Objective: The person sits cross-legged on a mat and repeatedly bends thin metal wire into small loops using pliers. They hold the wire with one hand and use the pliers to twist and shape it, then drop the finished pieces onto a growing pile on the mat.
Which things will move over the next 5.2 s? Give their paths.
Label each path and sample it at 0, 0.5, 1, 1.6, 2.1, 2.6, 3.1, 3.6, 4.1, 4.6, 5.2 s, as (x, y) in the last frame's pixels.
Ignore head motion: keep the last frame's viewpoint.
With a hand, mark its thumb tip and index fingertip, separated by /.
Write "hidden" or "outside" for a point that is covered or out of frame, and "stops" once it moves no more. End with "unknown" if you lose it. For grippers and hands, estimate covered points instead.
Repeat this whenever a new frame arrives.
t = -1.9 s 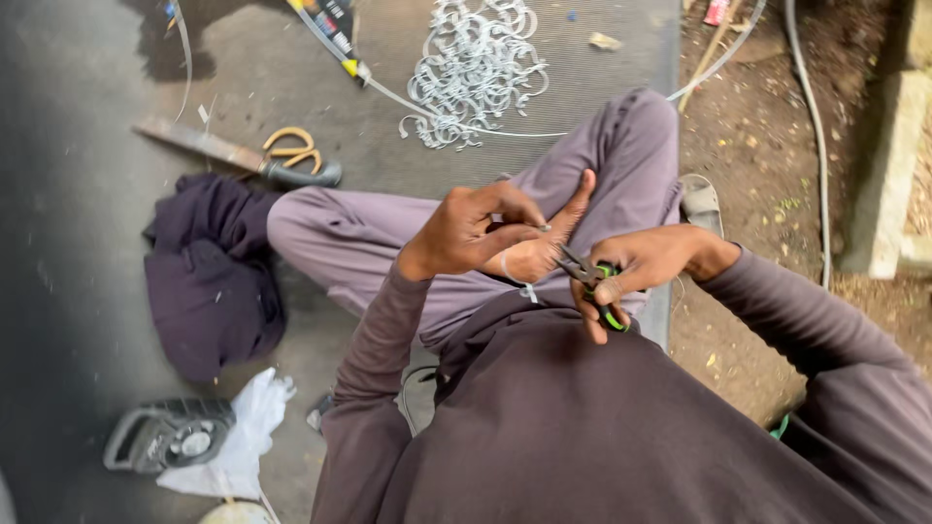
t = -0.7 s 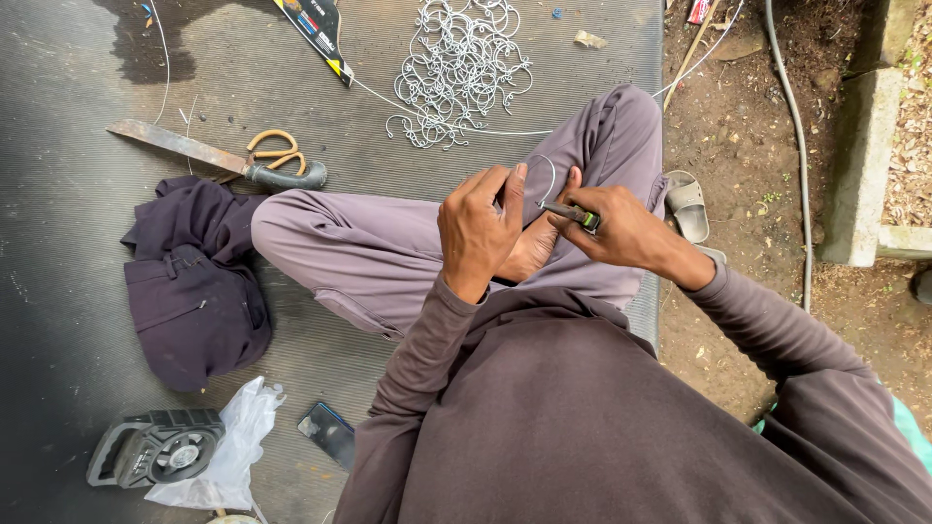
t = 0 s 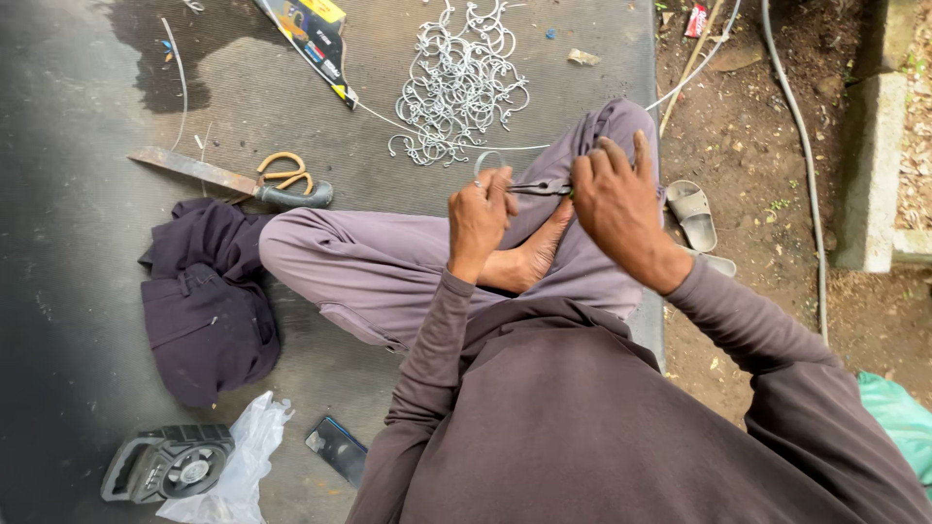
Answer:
green and black needle-nose pliers: (548, 189) (536, 207) (500, 151) (671, 97) (632, 72) (591, 72) (588, 104) (583, 89) (548, 85) (535, 97) (467, 168)
small curved wire hook: (486, 157) (488, 183) hidden hidden hidden hidden hidden hidden hidden hidden hidden
long coil of metal wire: (382, 118) (382, 118) (382, 118) (382, 118) outside (115, 76) (118, 104) outside outside (55, 17) (80, 81)
left hand: (505, 167)/(510, 188) (507, 195)/(517, 195) (355, 129)/(353, 116) outside (250, 10)/outside (221, 122)/(213, 105) (245, 184)/(235, 174) (168, 36)/outside outside (336, 156)/(339, 136) (363, 151)/(370, 140)
right hand: (582, 177)/(589, 171) (513, 226)/(513, 220) (482, 161)/(479, 166) (628, 75)/(642, 91) (598, 79)/(610, 54) (549, 78)/(569, 67) (557, 92)/(581, 91) (546, 89)/(568, 79) (518, 83)/(543, 63) (505, 93)/(528, 79) (456, 173)/(445, 182)

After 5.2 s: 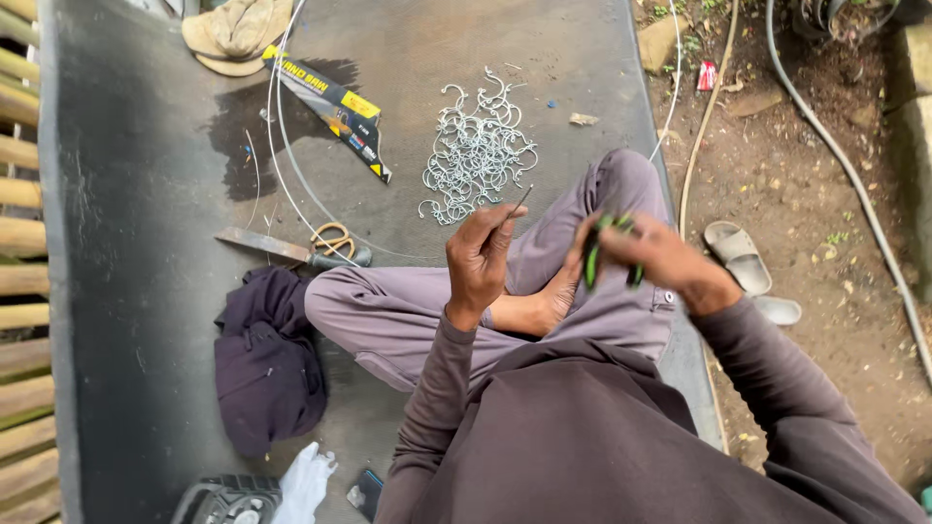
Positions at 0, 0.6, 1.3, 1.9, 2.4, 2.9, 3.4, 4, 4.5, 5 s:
green and black needle-nose pliers: (609, 230) (564, 294) (572, 297) (583, 259) (575, 243) (553, 246) (563, 217) (576, 240) stops
long coil of metal wire: (278, 175) (257, 162) (250, 171) (253, 174) (251, 164) (236, 156) (229, 130) (259, 171) stops
left hand: (510, 220)/(517, 208) (512, 251)/(514, 237) (504, 252)/(493, 254) (520, 222)/(503, 232) (521, 210)/(503, 250) (490, 212)/(485, 259) (480, 218)/(484, 232) (529, 237)/(529, 224) (525, 239)/(521, 231) (532, 242)/(526, 236)
right hand: (600, 236)/(580, 245) (572, 315)/(563, 343) (574, 348)/(579, 343) (590, 257)/(603, 244) (582, 233)/(599, 225) (558, 233)/(572, 230) (571, 213)/(580, 196) (570, 252)/(595, 235) (571, 247)/(587, 229) (577, 248)/(589, 227)

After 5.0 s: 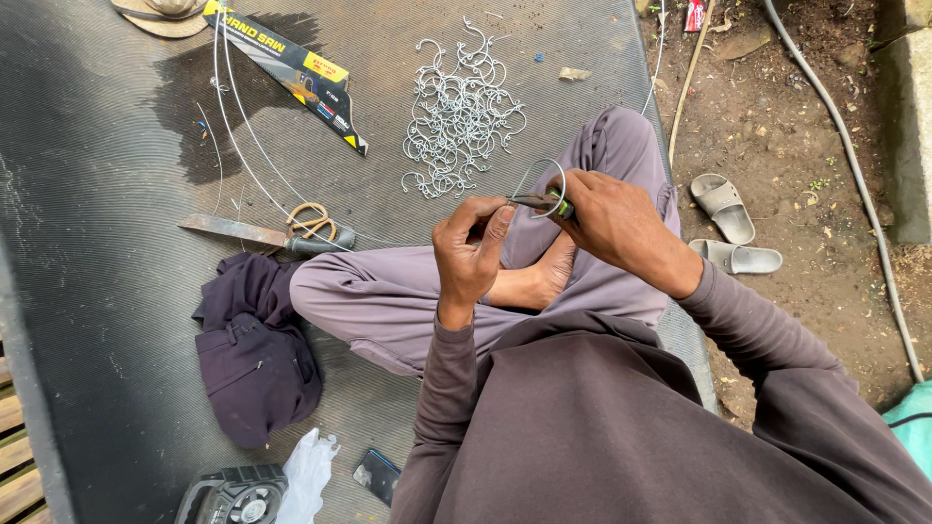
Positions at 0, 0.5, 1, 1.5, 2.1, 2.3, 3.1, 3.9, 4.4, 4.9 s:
green and black needle-nose pliers: (548, 204) (538, 200) (525, 184) (528, 166) (539, 185) (545, 192) (539, 196) (534, 172) (533, 156) (514, 230)
long coil of metal wire: (243, 159) (236, 156) (235, 160) (233, 150) (235, 145) (230, 145) (234, 148) (234, 144) (232, 137) (221, 127)
left hand: (511, 211)/(505, 205) (493, 206)/(488, 200) (475, 187)/(474, 180) (475, 180)/(475, 169) (467, 185)/(469, 164) (464, 190)/(470, 167) (445, 180)/(439, 151) (468, 176)/(463, 141) (471, 166)/(468, 135) (461, 197)/(460, 175)
right hand: (553, 213)/(563, 192) (532, 219)/(540, 189) (540, 193)/(548, 163) (554, 162)/(553, 142) (562, 227)/(570, 191) (572, 237)/(563, 218) (559, 233)/(568, 190) (551, 194)/(565, 151) (568, 149)/(571, 138) (557, 283)/(521, 271)

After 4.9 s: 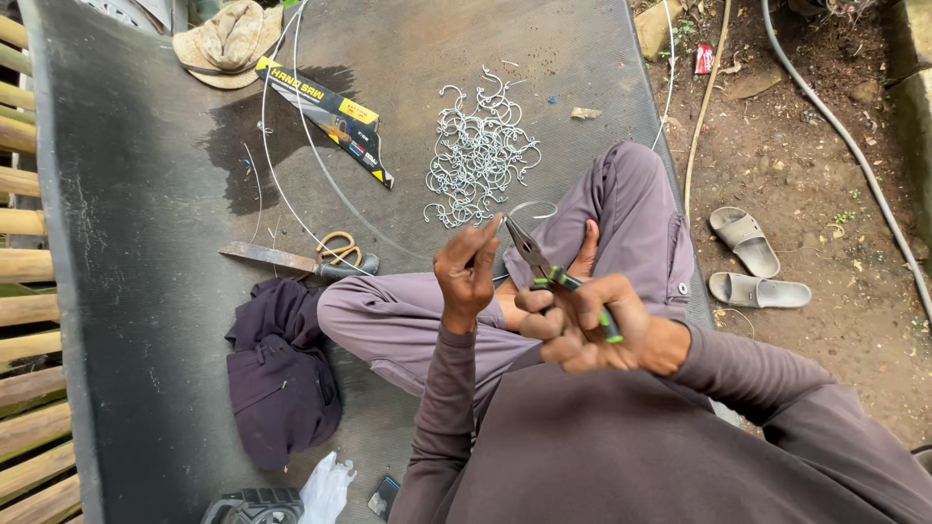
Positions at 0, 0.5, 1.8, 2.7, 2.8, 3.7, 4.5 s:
green and black needle-nose pliers: (548, 272) (600, 278) (617, 253) (617, 253) (617, 253) (617, 253) (599, 212)
long coil of metal wire: (274, 175) (277, 177) (285, 171) (282, 168) (281, 168) (319, 187) (340, 167)
left hand: (494, 239)/(493, 218) (479, 216)/(475, 209) (495, 220)/(493, 216) (496, 236)/(498, 241) (495, 234)/(497, 233) (520, 284)/(516, 254) (499, 287)/(517, 281)
right hand: (593, 326)/(555, 314) (606, 285)/(603, 247) (505, 227)/(482, 157) (488, 234)/(492, 193) (489, 237)/(486, 186) (551, 288)/(528, 276) (623, 227)/(612, 209)

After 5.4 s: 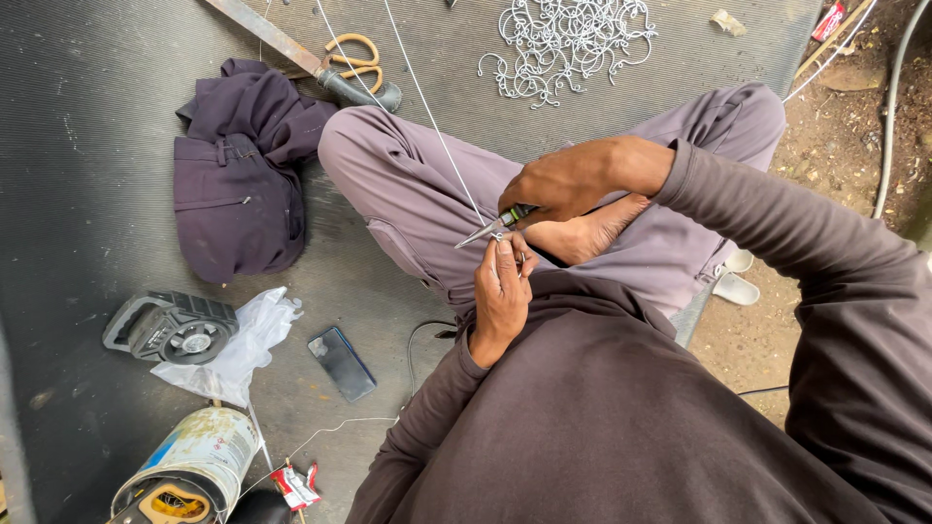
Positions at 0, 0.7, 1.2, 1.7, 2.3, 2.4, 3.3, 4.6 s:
green and black needle-nose pliers: (504, 221) (491, 216) (488, 207) (496, 213) (615, 129) (638, 131) (694, 118) (687, 271)
long coil of metal wire: (412, 76) (410, 64) (410, 53) outside stops
small curved wire hook: hidden hidden hidden (500, 252) (528, 169) (544, 157) (607, 171) (568, 266)
left hand: (506, 240)/(526, 254) (493, 238)/(517, 253) (487, 232)/(510, 247) (490, 240)/(511, 253) (526, 164)/(524, 169) (533, 144)/(534, 149) (610, 122)/(624, 116) (597, 251)/(623, 240)
right hand: (529, 231)/(518, 218) (507, 233)/(505, 220) (517, 227)/(502, 217) (516, 238)/(513, 228) (558, 177)/(560, 172) (570, 176)/(573, 173) (674, 133)/(690, 95) (687, 303)/(701, 331)

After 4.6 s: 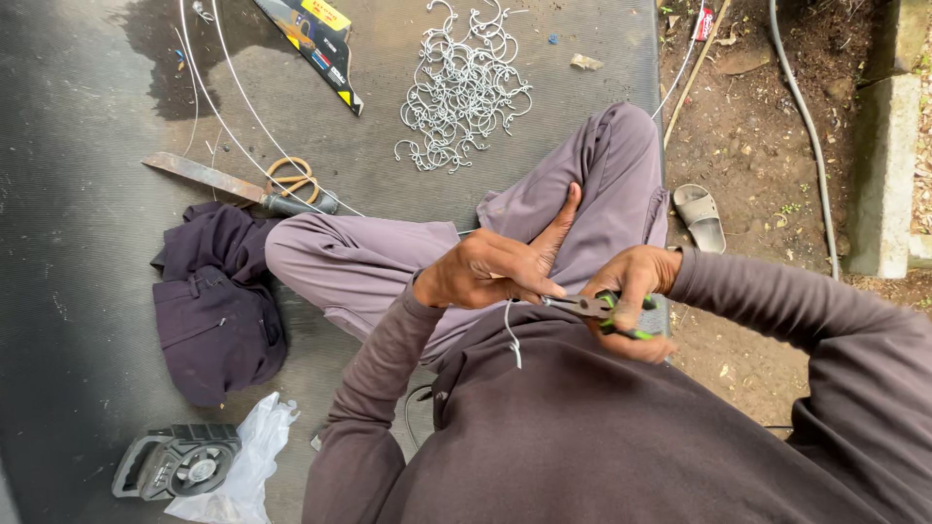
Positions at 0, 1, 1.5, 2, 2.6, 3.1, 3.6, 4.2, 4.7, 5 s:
green and black needle-nose pliers: (594, 306) (559, 236) (550, 215) (568, 197) (547, 190) (543, 176) (507, 206) stops
small curved wire hook: (510, 323) (506, 207) (524, 185) (535, 190) (474, 167) (490, 178) (471, 161) stops
left hand: (534, 301)/(550, 286) (507, 226)/(509, 212) (511, 175)/(502, 179) (525, 177)/(522, 201) (489, 176)/(506, 179) (467, 164)/(498, 166) (450, 156)/(474, 147) (454, 156)/(484, 147) (453, 155)/(490, 153) (454, 150)/(488, 155)
right hand: (625, 329)/(654, 350) (560, 268)/(566, 271) (547, 233)/(557, 217) (567, 168)/(588, 169) (527, 209)/(528, 209) (519, 196)/(520, 198) (501, 224)/(508, 219) (500, 216)/(513, 210) (497, 210)/(503, 205) (501, 214)/(502, 210)

